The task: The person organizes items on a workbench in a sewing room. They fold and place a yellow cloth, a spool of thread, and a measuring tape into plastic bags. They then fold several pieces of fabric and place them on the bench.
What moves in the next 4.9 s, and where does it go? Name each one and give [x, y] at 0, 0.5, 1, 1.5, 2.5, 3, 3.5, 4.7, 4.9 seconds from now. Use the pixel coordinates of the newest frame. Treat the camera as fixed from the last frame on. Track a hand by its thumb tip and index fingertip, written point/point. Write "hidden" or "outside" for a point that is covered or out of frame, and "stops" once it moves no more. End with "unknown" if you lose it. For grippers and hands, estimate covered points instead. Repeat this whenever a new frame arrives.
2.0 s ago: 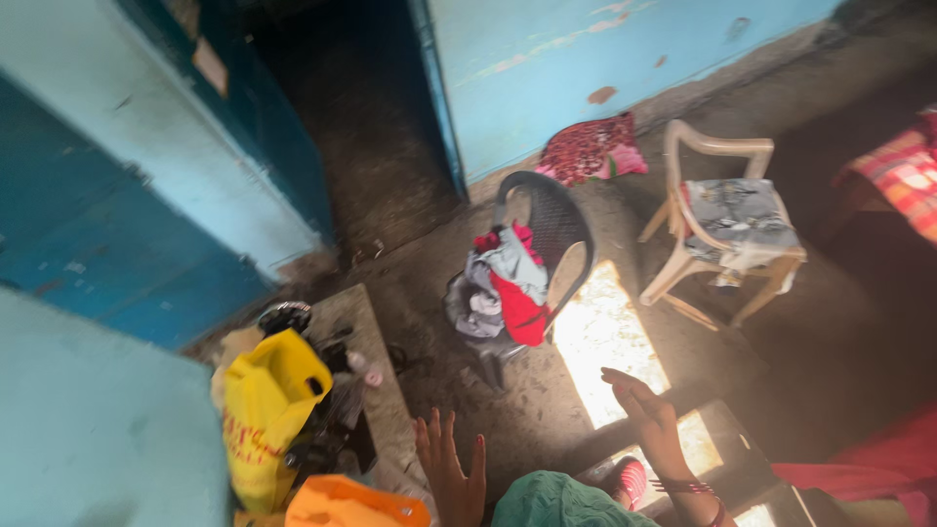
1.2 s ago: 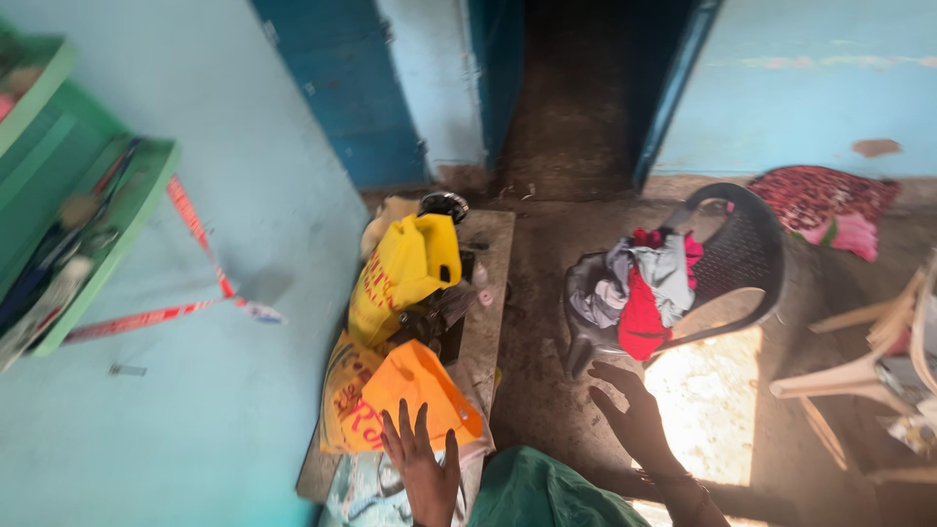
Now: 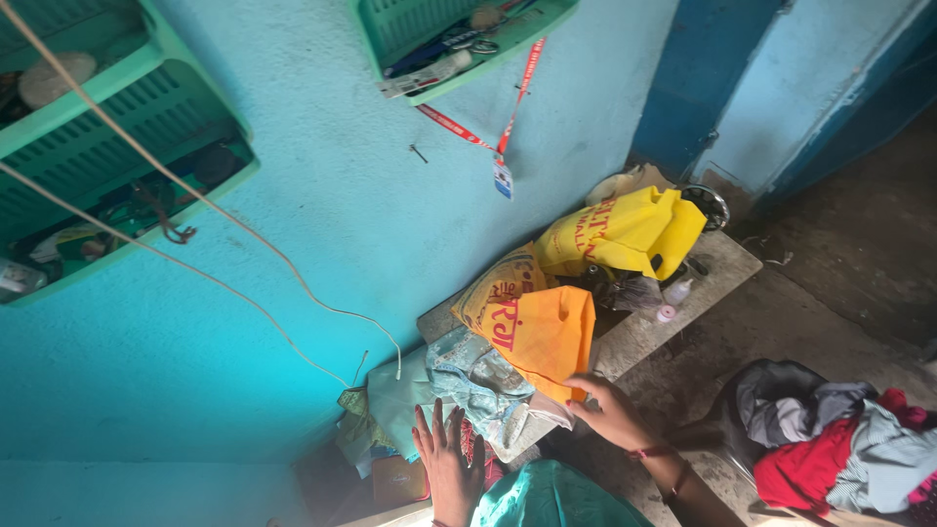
orange printed bag: [530, 322] [526, 317] [531, 314] [527, 307] [517, 330] [496, 295] [510, 346] [506, 334] [505, 331]
left hand: [479, 440]/[459, 409] [462, 398]/[450, 370] [489, 399]/[484, 372] [490, 391]/[483, 364] [471, 358]/[462, 338] [418, 275]/[423, 259] [433, 326]/[434, 320] [512, 366]/[501, 343] [527, 375]/[484, 342]
right hand: [568, 405]/[565, 384] [543, 350]/[549, 337] [550, 322]/[584, 291] [495, 338]/[494, 333] [549, 328]/[556, 323] [535, 242]/[527, 240] [547, 292]/[545, 294] [537, 307]/[541, 285] [536, 306]/[541, 283]

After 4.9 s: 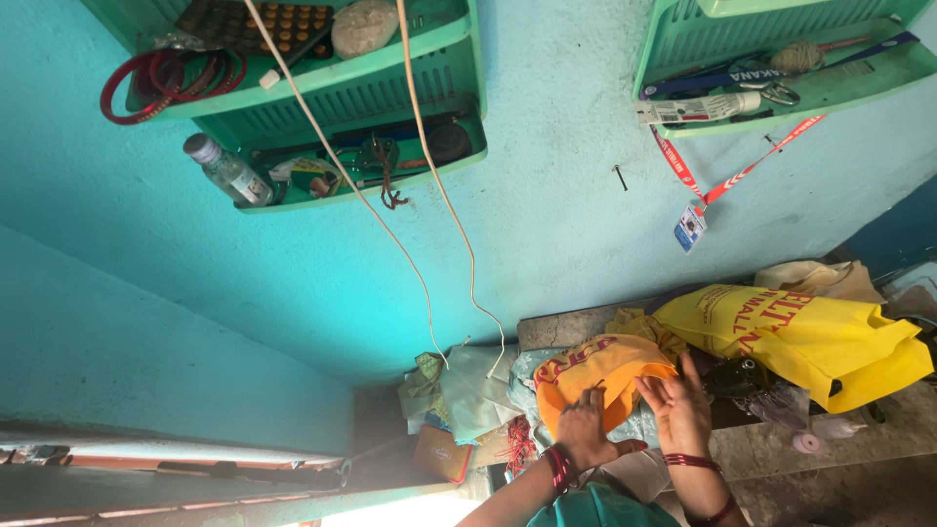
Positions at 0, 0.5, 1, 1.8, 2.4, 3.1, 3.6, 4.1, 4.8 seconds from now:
orange printed bag: [603, 373] [604, 377] [599, 376] [587, 376] [599, 386] [585, 394] [595, 426] [612, 434] [584, 377]
left hand: [633, 447]/[595, 390] [590, 409]/[579, 416] [588, 401]/[603, 390] [597, 415]/[600, 397] [563, 390]/[559, 373] [533, 380]/[536, 373] [600, 433]/[575, 392] [543, 428]/[528, 395] [529, 356]/[535, 348]
right hand: [669, 378]/[682, 354] [677, 378]/[677, 357] [608, 411]/[592, 358] [616, 402]/[584, 374] [642, 369]/[631, 352] [624, 395]/[610, 373] [596, 348]/[589, 344] [589, 401]/[585, 390] [630, 344]/[621, 337]

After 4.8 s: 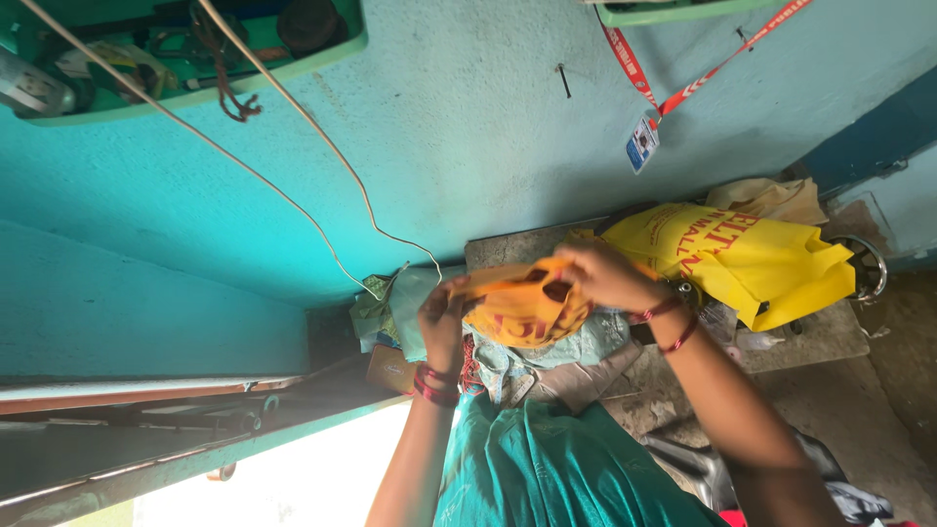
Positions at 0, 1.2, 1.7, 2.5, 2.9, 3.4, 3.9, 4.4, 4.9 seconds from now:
orange printed bag: [524, 303] [538, 172] stops
yellow Novelty bag: [732, 258] [732, 258] [732, 258] [729, 256] [714, 245] [759, 178] [669, 246] [674, 179] [703, 145]
left hand: [459, 290]/[465, 281] [470, 334]/[478, 325] [514, 342]/[524, 334] [532, 348]/[541, 342] [528, 351]/[536, 344] [505, 348]/[513, 343] [495, 336]/[504, 331] [602, 279]/[576, 223] [673, 208]/[682, 167]
right hand: [563, 275]/[555, 268] [568, 183]/[574, 167] [661, 304]/[670, 286] [782, 278]/[826, 272] [828, 240]/[780, 242] [819, 117]/[813, 120] [720, 163]/[715, 155] [743, 85]/[739, 49] [754, 38]/[751, 23]

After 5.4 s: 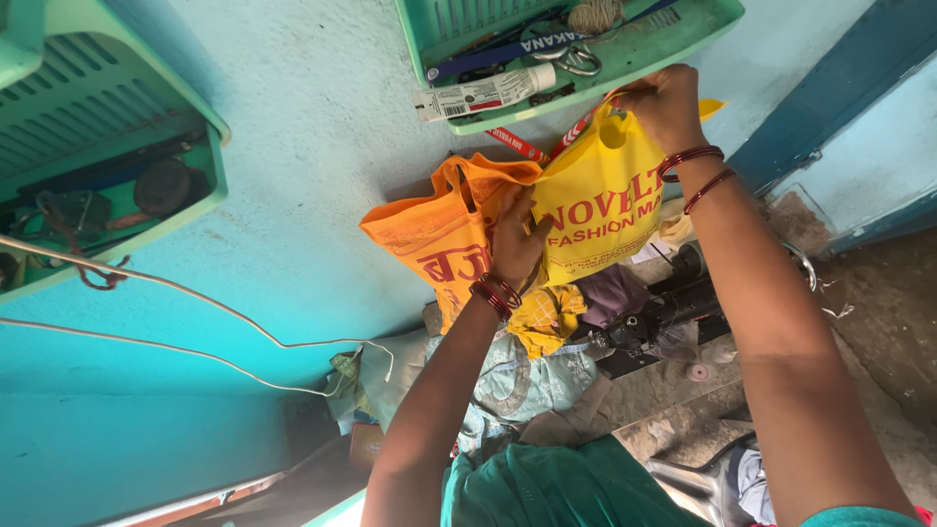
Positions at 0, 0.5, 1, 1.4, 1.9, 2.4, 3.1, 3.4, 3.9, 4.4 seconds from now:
yellow floral cloth: [546, 318] [546, 318] [546, 318] [546, 318] [554, 317] [546, 403] [540, 482] [528, 505] [545, 519] [611, 485]
left hand: [551, 222]/[536, 182] [551, 239]/[536, 197] [491, 394]/[492, 381] [467, 444]/[470, 433] [476, 461]/[480, 449] [524, 420]/[495, 386] [483, 493]/[476, 480] [436, 526]/[433, 519] outside/[523, 520] [615, 496]/[615, 490]
right hand: [620, 98]/[613, 86] [626, 110]/[618, 100] [565, 348]/[555, 332] [550, 375]/[544, 351] [564, 338]/[565, 313] [561, 403]/[556, 393] [558, 446]/[542, 436] [584, 518]/[584, 477] [562, 526]/[574, 516] [659, 415]/[656, 395]

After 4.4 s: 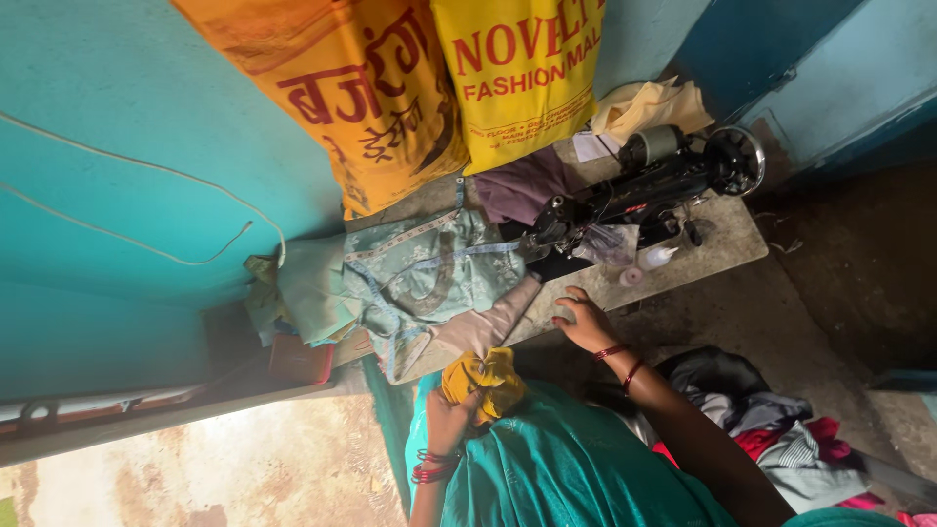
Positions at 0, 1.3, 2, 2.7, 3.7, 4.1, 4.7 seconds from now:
yellow floral cloth: [483, 384] [556, 345] [557, 283] [566, 273] stops
pink thread spool: [631, 277] [631, 277] [637, 291] [604, 302] [544, 336] [530, 369] [447, 427]
small clear oil bottle: [656, 258] [656, 258] [656, 258] [656, 258] [625, 284] [535, 338] [444, 395]
left hand: [479, 392]/[482, 387] [576, 348]/[573, 344] [602, 298]/[569, 267] [621, 306]/[621, 269] [571, 340]/[559, 317] [557, 372]/[525, 333] [452, 409]/[423, 399]
right hand: [553, 320]/[554, 301] [656, 290]/[658, 282] [641, 289]/[650, 279] [616, 305]/[618, 287] [631, 291]/[637, 278] [541, 358]/[537, 335] [546, 387]/[533, 382]

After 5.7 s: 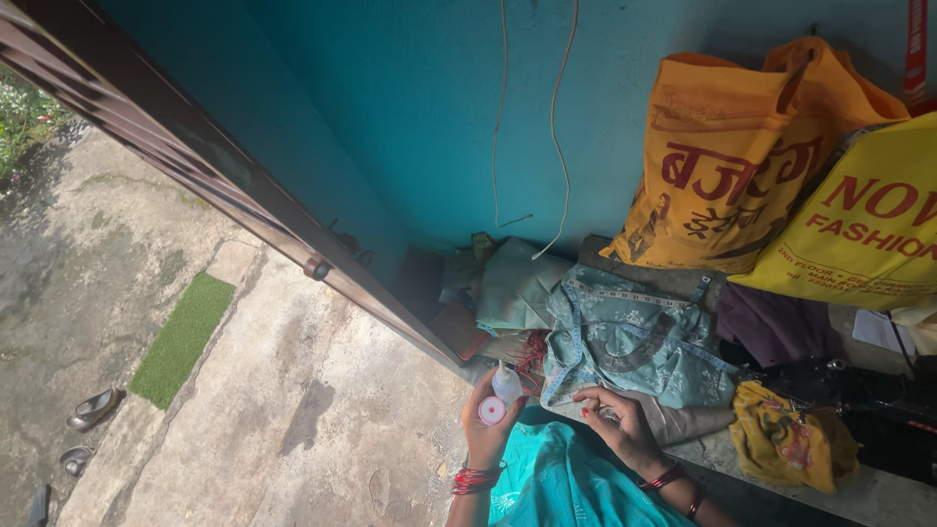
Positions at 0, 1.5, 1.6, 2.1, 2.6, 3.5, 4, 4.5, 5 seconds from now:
pink thread spool: [492, 411] outside outside outside outside outside outside hidden hidden
small clear oil bottle: [507, 385] outside outside outside outside hidden hidden hidden hidden
left hand: [521, 401]/[503, 370] outside outside outside outside outside outside outside outside
right hand: [585, 414]/[577, 401] outside outside outside outside outside outside outside outside

